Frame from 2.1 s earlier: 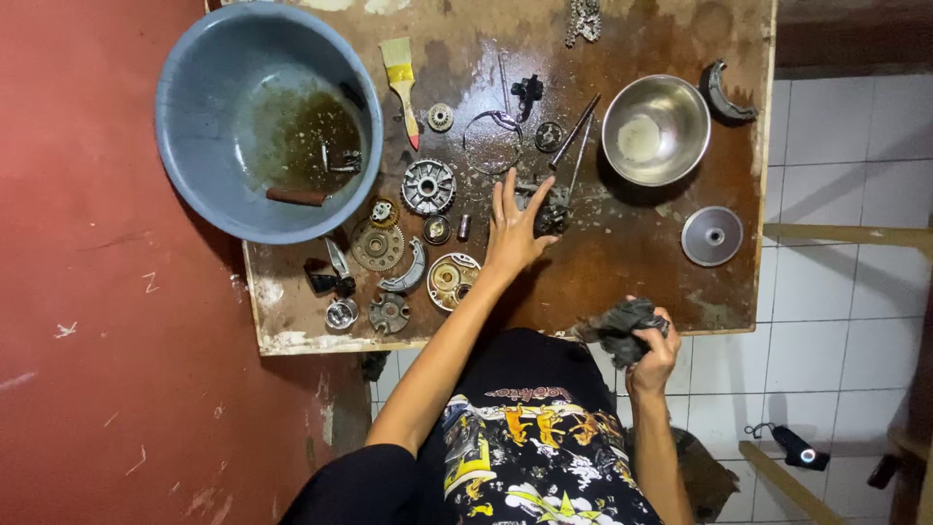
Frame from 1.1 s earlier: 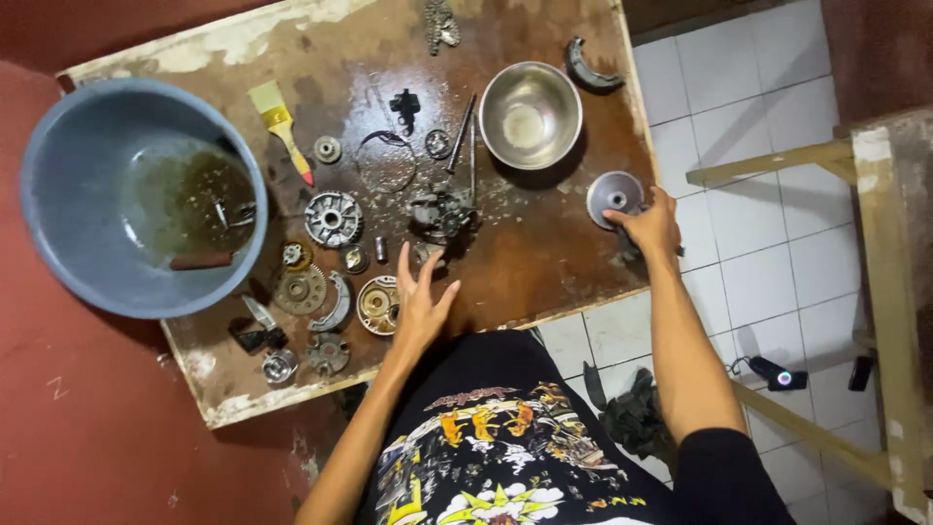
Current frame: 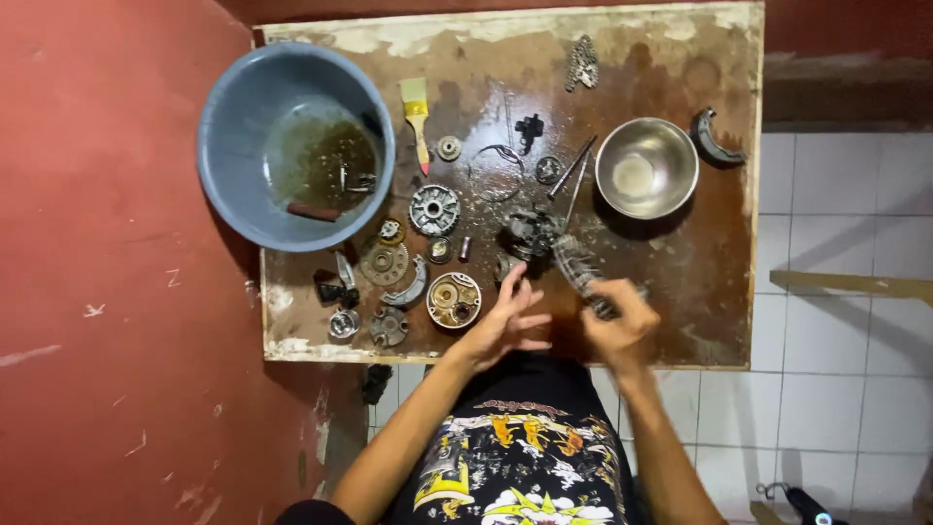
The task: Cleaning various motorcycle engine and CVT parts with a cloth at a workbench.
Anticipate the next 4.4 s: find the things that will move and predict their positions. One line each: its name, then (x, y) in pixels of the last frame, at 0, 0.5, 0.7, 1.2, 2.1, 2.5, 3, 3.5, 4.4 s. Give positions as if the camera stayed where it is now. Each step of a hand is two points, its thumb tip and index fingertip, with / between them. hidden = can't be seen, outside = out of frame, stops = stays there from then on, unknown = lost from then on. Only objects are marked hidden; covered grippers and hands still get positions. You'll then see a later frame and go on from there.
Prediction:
dark gray cleaning cloth: (602, 306) (531, 361) (510, 311) (464, 303) (466, 300) (457, 300) (473, 296) (461, 292) (451, 307)
finned metal CVT pulley plate: (579, 268) (440, 292) (451, 298) (452, 287) (445, 297) (450, 293) (452, 300) (454, 288) (449, 302)
left hand: (522, 288)/(521, 267) (412, 278)/(441, 223) (423, 282)/(462, 230) (418, 272)/(456, 225) (417, 291)/(447, 230) (410, 278)/(448, 220) (414, 282)/(449, 229) (406, 263)/(450, 213) (399, 280)/(446, 220)
right hand: (587, 300)/(595, 286) (508, 361)/(527, 334) (517, 352)/(548, 290) (493, 292)/(480, 258) (489, 309)/(475, 290) (473, 319)/(458, 304) (483, 289)/(483, 262) (462, 321)/(457, 301) (455, 328)/(447, 302)

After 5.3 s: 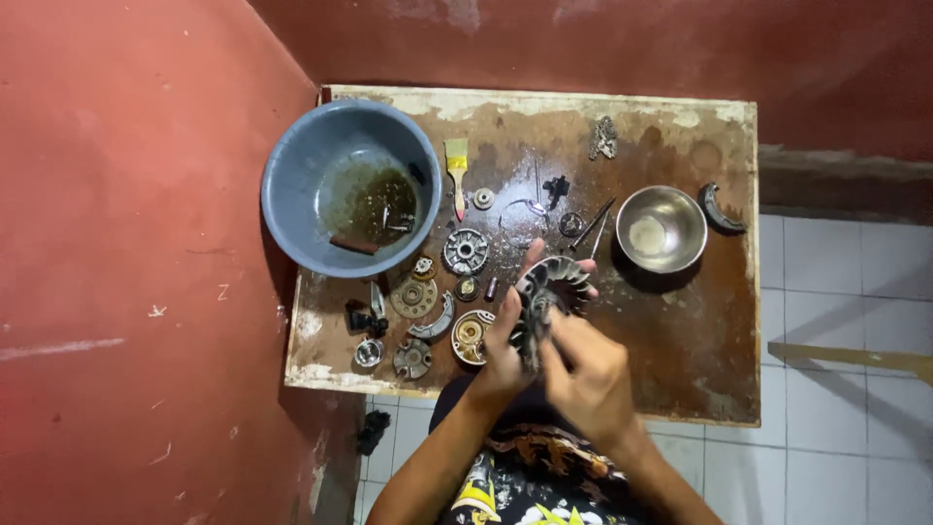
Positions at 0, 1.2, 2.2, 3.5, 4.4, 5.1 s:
dark gray cleaning cloth: (542, 314) (565, 317) (532, 329) (549, 314) (568, 323) (557, 316)
finned metal CVT pulley plate: (548, 303) (558, 314) (551, 301) (541, 311) (551, 326) (550, 319)
left hand: (507, 289)/(545, 238) (513, 294)/(564, 254) (491, 269)/(553, 232) (484, 318)/(522, 245) (503, 373)/(530, 281) (494, 359)/(521, 273)
right hand: (544, 340)/(546, 311) (565, 334)/(564, 305) (538, 361)/(527, 337) (545, 348)/(544, 314) (589, 323)/(584, 300) (559, 359)/(552, 326)

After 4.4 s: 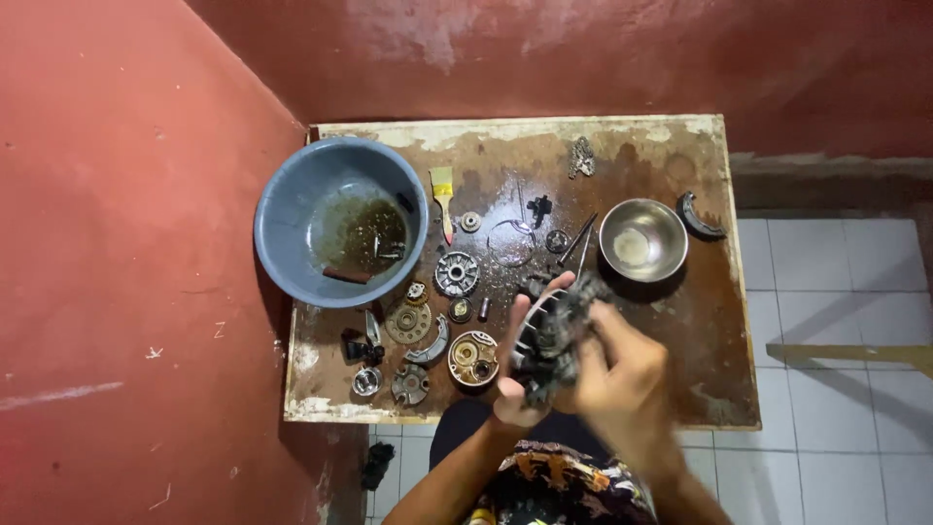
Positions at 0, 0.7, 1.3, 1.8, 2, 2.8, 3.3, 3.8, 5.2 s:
dark gray cleaning cloth: (561, 335) (549, 329) (550, 360) (552, 348) (549, 344) (547, 331) (589, 313) (548, 357) (550, 356)
finned metal CVT pulley plate: (542, 338) (541, 331) (538, 336) (537, 342) (539, 333) (520, 326) (548, 341) (534, 330) (541, 324)
left hand: (499, 387)/(519, 295) (489, 374)/(511, 289) (487, 381)/(516, 299) (487, 386)/(511, 301) (483, 373)/(510, 290) (491, 381)/(493, 284) (517, 394)/(534, 306) (486, 361)/(514, 280) (479, 313)/(538, 260)
right hand: (582, 334)/(575, 312) (555, 371)/(546, 339) (554, 350)/(558, 308) (584, 348)/(577, 310) (547, 385)/(531, 347) (551, 358)/(551, 334) (608, 313)/(606, 285) (557, 387)/(540, 355) (549, 387)/(535, 350)

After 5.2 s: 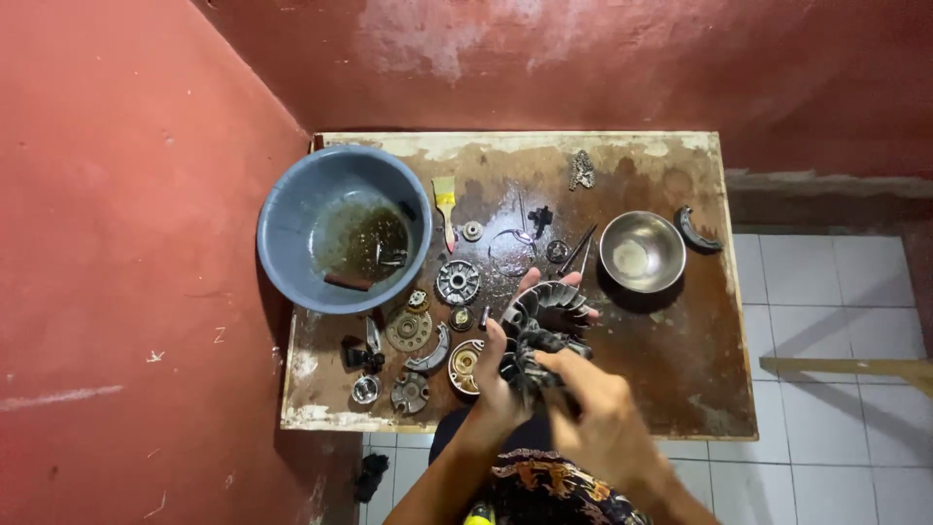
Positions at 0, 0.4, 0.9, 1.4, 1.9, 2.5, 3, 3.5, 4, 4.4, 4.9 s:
dark gray cleaning cloth: (551, 362) (562, 353) (548, 334) (553, 353) (554, 346) (559, 331) (578, 349) (582, 303) (531, 316) (536, 325) (567, 326)
finned metal CVT pulley plate: (544, 330) (556, 340) (558, 335) (554, 337) (562, 338) (567, 342) (562, 329) (552, 335) (541, 317) (546, 324) (554, 329)
left hand: (483, 318)/(540, 266) (501, 304)/(562, 274) (498, 286)/(565, 263) (503, 283)/(569, 268) (508, 274)/(582, 266) (522, 276)/(599, 282) (515, 278)/(586, 270) (525, 314)/(567, 306) (499, 273)/(555, 255) (502, 274)/(562, 264) (521, 289)/(583, 295)
right hand: (550, 393)/(537, 356) (580, 384)/(561, 347) (560, 364)/(552, 331) (575, 390)/(547, 348) (572, 393)/(550, 356) (573, 359)/(563, 331) (586, 365)/(573, 345) (595, 305)/(599, 279) (548, 359)/(534, 321) (560, 362)/(538, 320) (598, 327)/(578, 286)

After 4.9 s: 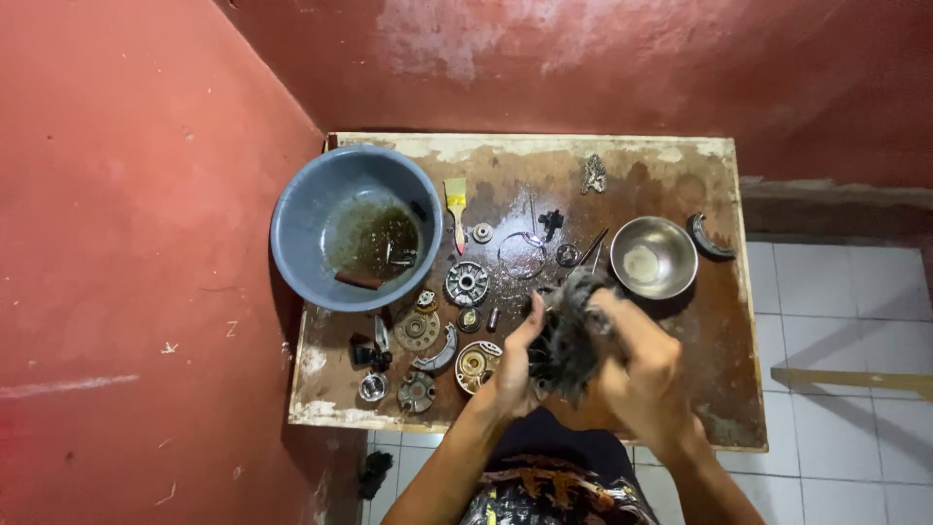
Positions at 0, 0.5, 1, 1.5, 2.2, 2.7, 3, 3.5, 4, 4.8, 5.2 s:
dark gray cleaning cloth: (574, 332) (555, 328) (549, 342) (550, 327) (538, 348) (549, 335) (536, 350) (549, 311) (533, 345) (541, 324) (549, 305)
finned metal CVT pulley plate: (561, 335) (554, 326) (555, 332) (549, 327) (552, 332) (554, 322) (556, 310) (561, 307) (556, 303) (565, 293) (566, 294)
left hand: (528, 294)/(590, 301) (507, 275)/(571, 265) (512, 279)/(576, 275) (504, 273)/(567, 269) (513, 285)/(572, 280) (510, 276)/(570, 266) (511, 269)/(569, 260) (516, 260)/(577, 253) (513, 252)/(581, 247) (521, 247)/(591, 244) (524, 258)/(586, 258)
right hand: (605, 333)/(586, 292) (559, 378)/(544, 335) (584, 363)/(567, 319) (554, 373)/(541, 330) (553, 378)/(532, 349) (570, 351)/(562, 323) (552, 368)/(539, 340) (561, 320)/(553, 296) (550, 373)/(522, 351) (563, 337)/(549, 307) (561, 304)/(555, 275)

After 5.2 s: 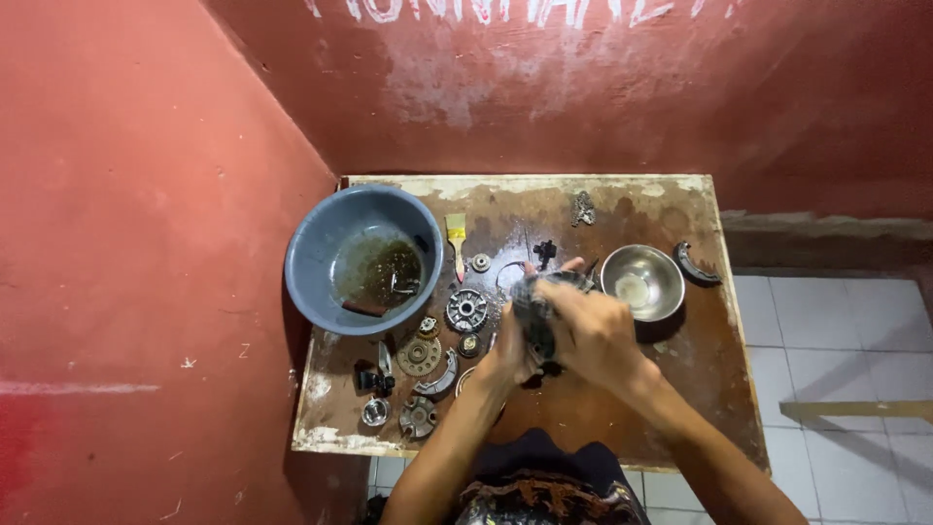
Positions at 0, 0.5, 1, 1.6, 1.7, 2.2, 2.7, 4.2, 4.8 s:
dark gray cleaning cloth: (536, 312) (547, 311) (548, 294) (514, 345) (535, 313) (541, 304) (552, 302) (548, 340) (560, 306)
finned metal CVT pulley plate: (554, 306) (556, 301) (550, 291) (525, 280) (519, 285) (525, 297) (515, 301) (516, 279) (531, 281)
left hand: (515, 272)/(571, 273) (521, 251)/(581, 251) (509, 239)/(565, 236) (483, 262)/(511, 228) (470, 270)/(502, 233) (489, 298)/(507, 244) (476, 292)/(496, 246) (471, 264)/(496, 221) (489, 262)/(522, 221)
right hand: (548, 312)/(540, 283) (558, 294)/(552, 271) (556, 325)/(548, 296) (512, 403)/(514, 381) (535, 342)/(549, 327) (548, 324)/(562, 305) (559, 302)/(568, 283) (546, 345)/(548, 325) (552, 301)/(555, 285)

